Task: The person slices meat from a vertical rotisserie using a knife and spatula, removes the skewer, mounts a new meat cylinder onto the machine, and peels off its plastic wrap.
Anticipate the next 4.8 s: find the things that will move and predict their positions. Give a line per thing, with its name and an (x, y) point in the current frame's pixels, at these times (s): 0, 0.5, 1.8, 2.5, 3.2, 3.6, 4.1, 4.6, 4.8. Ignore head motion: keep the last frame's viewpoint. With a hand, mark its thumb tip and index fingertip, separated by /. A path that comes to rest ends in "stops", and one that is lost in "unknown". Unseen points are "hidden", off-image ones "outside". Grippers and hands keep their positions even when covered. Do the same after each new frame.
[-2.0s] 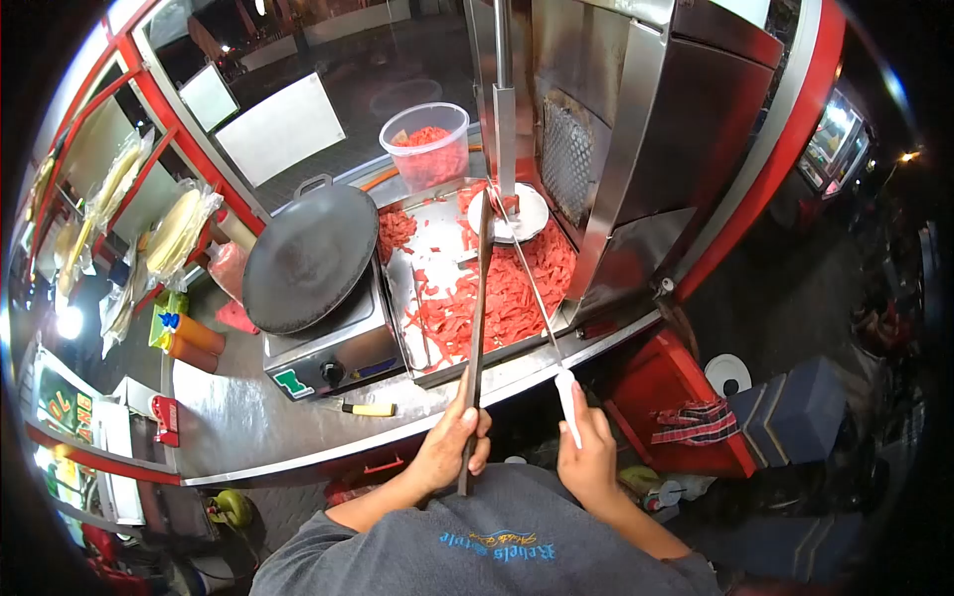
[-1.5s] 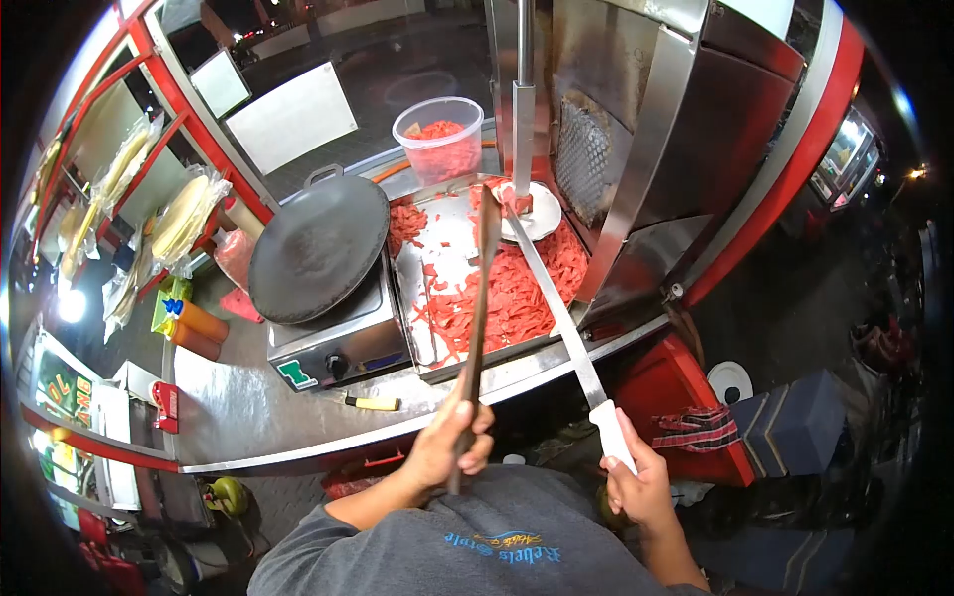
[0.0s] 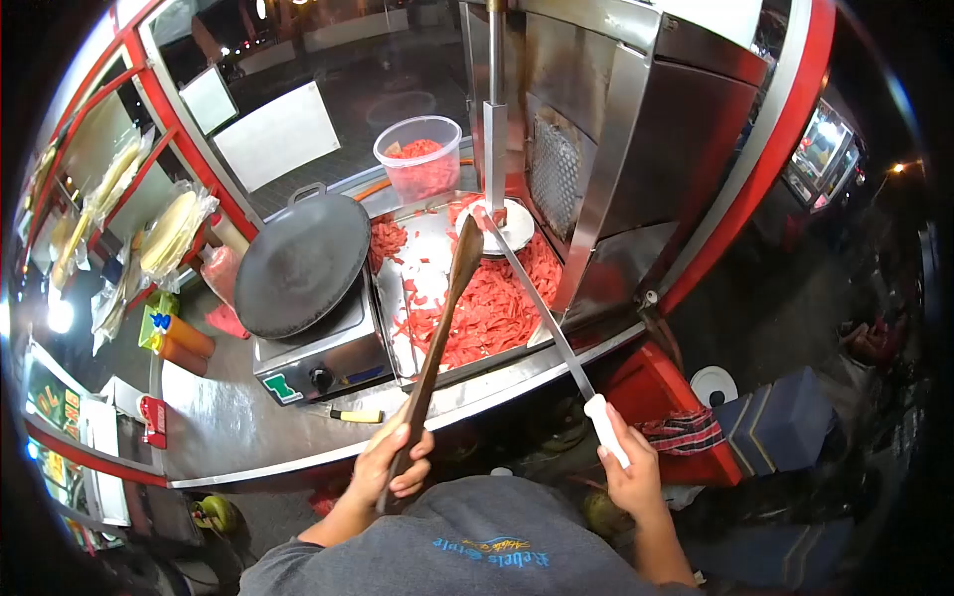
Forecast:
long knife with white handle: (559, 340) (562, 328) (527, 307) (530, 316) stops
wooden spatula: (432, 361) (427, 353) (456, 344) (464, 346) (482, 339) stops
left hand: (399, 424)/(418, 391) (419, 415)/(420, 377) (449, 414)/(449, 376) (458, 417)/(458, 378) (483, 399)/(480, 364) (484, 406)/(483, 369) (470, 409)/(467, 373) stops
right hand: (604, 449)/(613, 404) (630, 431)/(631, 389) (548, 414)/(559, 379) (554, 427)/(566, 392) (563, 424)/(571, 387) (543, 414)/(552, 370) (549, 419)/(560, 379) (550, 427)/(562, 393) (549, 422)/(560, 385)

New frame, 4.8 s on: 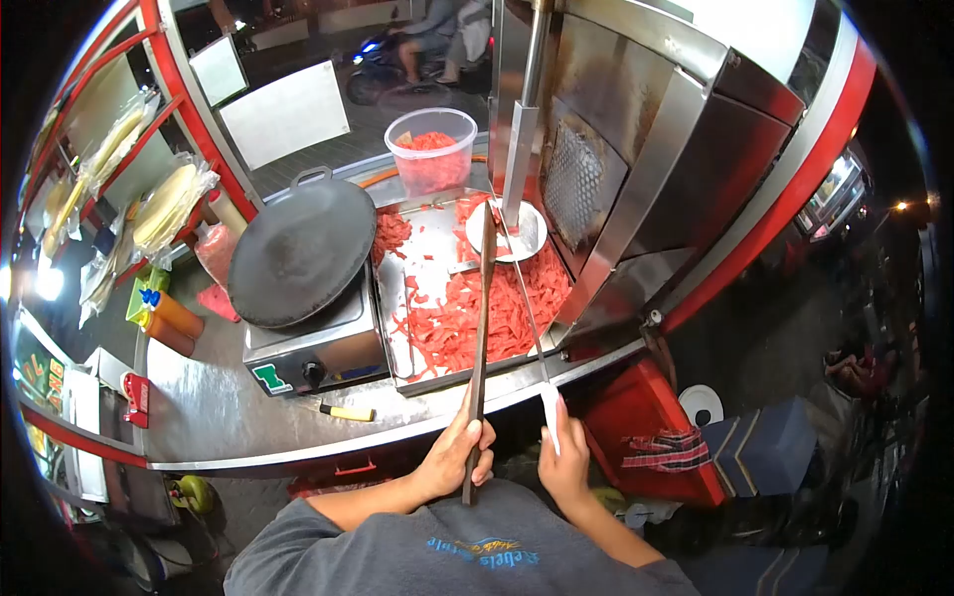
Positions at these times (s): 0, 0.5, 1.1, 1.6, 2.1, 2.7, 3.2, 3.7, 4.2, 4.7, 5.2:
long knife with white handle: (534, 325) (543, 345) (537, 321) (531, 319) (534, 347) (552, 347) (583, 346) (573, 322) (527, 322) (529, 309) (526, 326)
wooden spatula: (481, 350) (475, 351) (444, 351) (478, 355) (463, 354) (478, 362) (407, 345) (413, 357) (483, 356) (478, 354) (487, 357)
left hand: (477, 424)/(473, 382) (468, 420)/(473, 383) (433, 418)/(436, 378) (476, 427)/(471, 387) (453, 420)/(461, 384) (473, 430)/(472, 388) (392, 406)/(400, 367) (400, 432)/(401, 386) (484, 421)/(477, 375) (473, 418)/(474, 377) (485, 423)/(486, 383)
right hand: (546, 434)/(560, 398) (560, 455)/(574, 410) (550, 439)/(567, 395) (544, 430)/(559, 391) (549, 470)/(560, 425) (577, 461)/(590, 413) (636, 449)/(639, 404) (603, 441)/(616, 398) (541, 430)/(555, 393) (541, 421)/(557, 385) (538, 439)/(551, 399)

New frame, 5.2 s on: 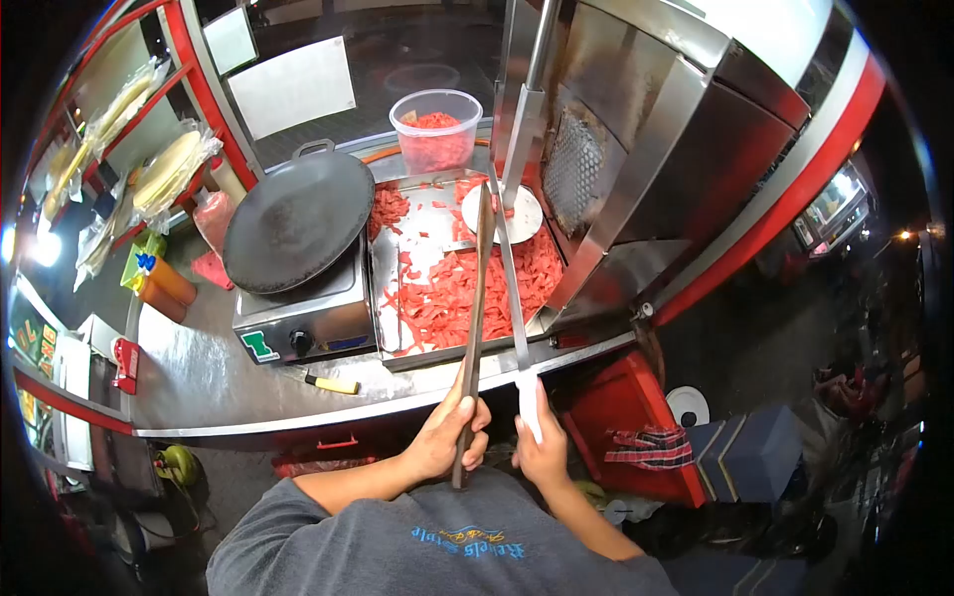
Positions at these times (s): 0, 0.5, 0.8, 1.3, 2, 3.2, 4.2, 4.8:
long knife with white handle: (516, 307) (525, 298) (515, 276) (533, 321) (528, 303) (539, 301) (551, 318) (537, 320)
wooden spatula: (474, 334) (467, 332) (476, 334) (419, 321) (438, 335) (409, 322) (403, 342) (460, 329)
left hand: (467, 399)/(471, 360) (457, 399)/(459, 359) (473, 399)/(473, 359) (409, 384)/(411, 345) (427, 399)/(429, 359) (397, 404)/(399, 360) (391, 420)/(389, 378) (449, 396)/(450, 352)
right hand: (521, 423)/(536, 383) (533, 416)/(548, 379) (521, 386)/(539, 347) (547, 447)/(562, 410) (537, 426)/(554, 385) (547, 422)/(563, 384) (573, 440)/(586, 398) (549, 443)/(568, 399)

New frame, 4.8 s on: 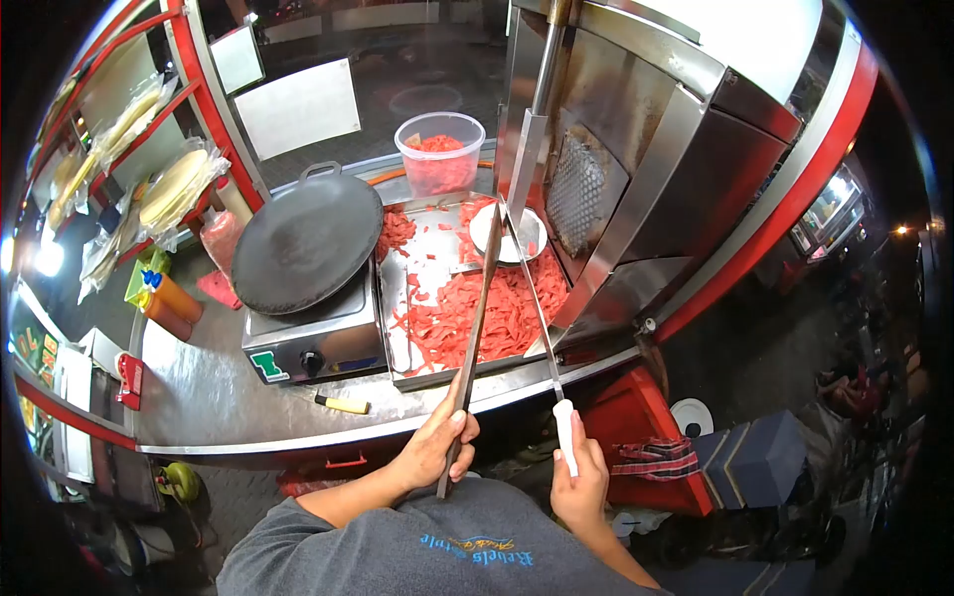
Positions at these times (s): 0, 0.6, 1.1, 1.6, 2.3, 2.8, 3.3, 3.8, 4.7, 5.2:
long knife with white handle: (546, 338) (539, 344) (539, 346) (540, 348) (549, 355) (580, 340) (585, 348) (544, 359) (609, 433) (598, 426)
wooden spatula: (473, 349) (466, 350) (458, 351) (432, 354) (386, 332) (430, 351) (422, 338) (393, 330) (398, 327) (411, 328)
left hand: (464, 413)/(463, 371) (462, 410)/(459, 370) (448, 412)/(451, 373) (398, 409)/(417, 377) (365, 380)/(380, 347) (418, 408)/(420, 370) (413, 388)/(416, 355) (391, 380)/(390, 344) (397, 368)/(397, 335) (414, 380)/(401, 342)
right hand: (560, 457)/(577, 413) (547, 458)/(567, 414) (549, 455)/(567, 411) (552, 458)/(568, 411) (575, 454)/(579, 410) (618, 451)/(624, 408) (623, 454)/(628, 413) (600, 452)/(602, 414) (689, 514)/(674, 493) (661, 499)/(648, 479)

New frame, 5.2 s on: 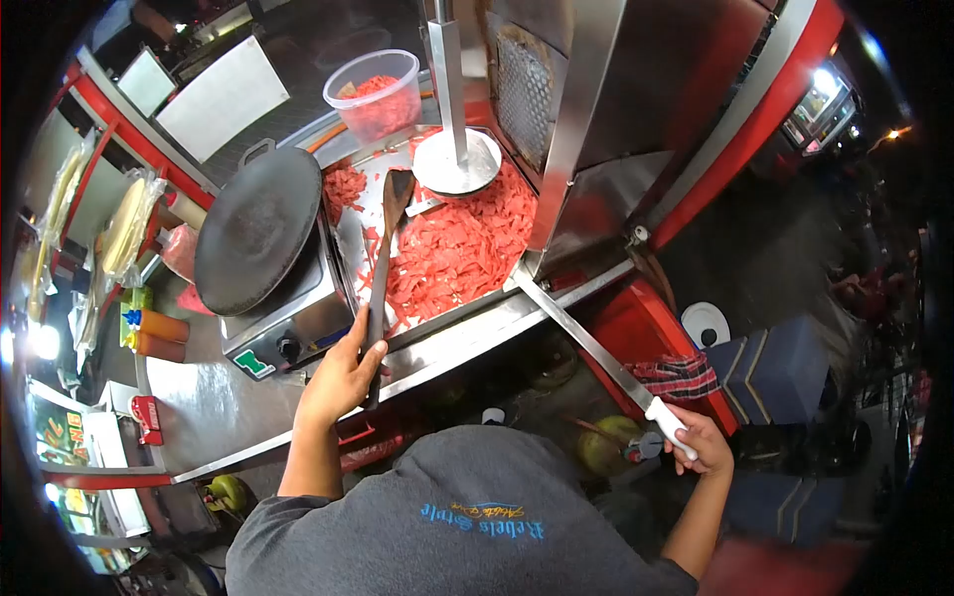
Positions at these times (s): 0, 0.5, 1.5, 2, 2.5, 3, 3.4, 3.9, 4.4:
long knife with white handle: (599, 355) (593, 334) (651, 491) (617, 514) (603, 515) (599, 514) (603, 511) (606, 510) hidden
wooden spatula: (379, 286) (379, 305) stops
left hand: (382, 346)/(364, 307) (342, 448)/(380, 416) (278, 562)/(294, 563) (333, 457)/(351, 447) (327, 438)/(343, 423) (337, 440)/(352, 426) (345, 451)/(362, 438) (353, 462)/(372, 449) (377, 471)/(395, 457)
right hand: (678, 432)/(663, 408) (662, 397)/(653, 396) (685, 537)/(685, 533) (637, 515)/(639, 521) (619, 512)/(623, 517) (616, 513)/(620, 518) (619, 510)/(624, 514) (622, 510)/(623, 514) (563, 503)/(567, 503)

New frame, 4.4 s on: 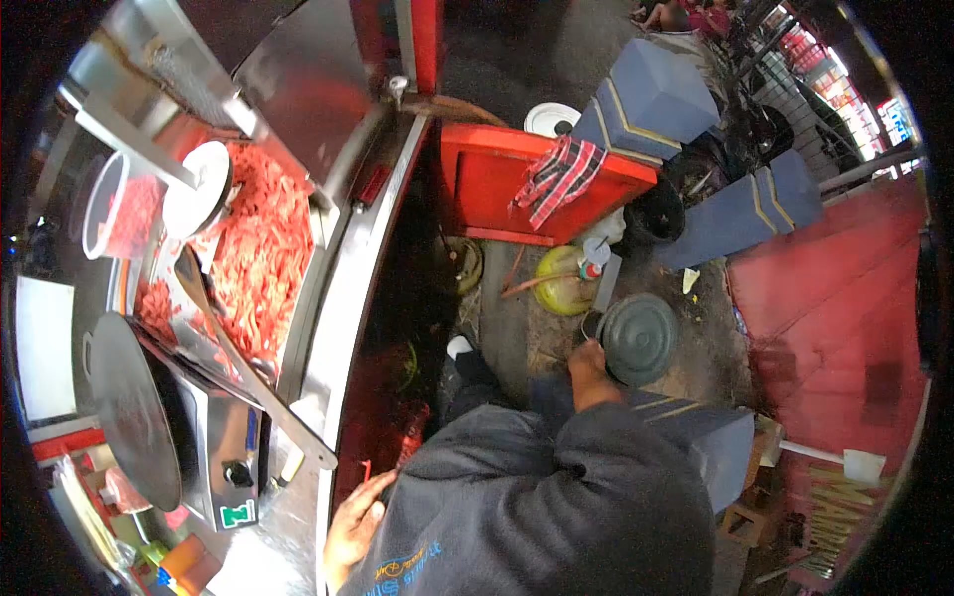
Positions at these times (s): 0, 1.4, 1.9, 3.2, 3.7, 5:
red and black plaid cloth: (558, 179) (521, 258) outside outside outside outside
left hand: (387, 506)/(391, 477) (370, 564)/(375, 516) outside outside outside outside
right hand: (578, 359)/(582, 357) (562, 334)/(527, 282) outside outside outside outside

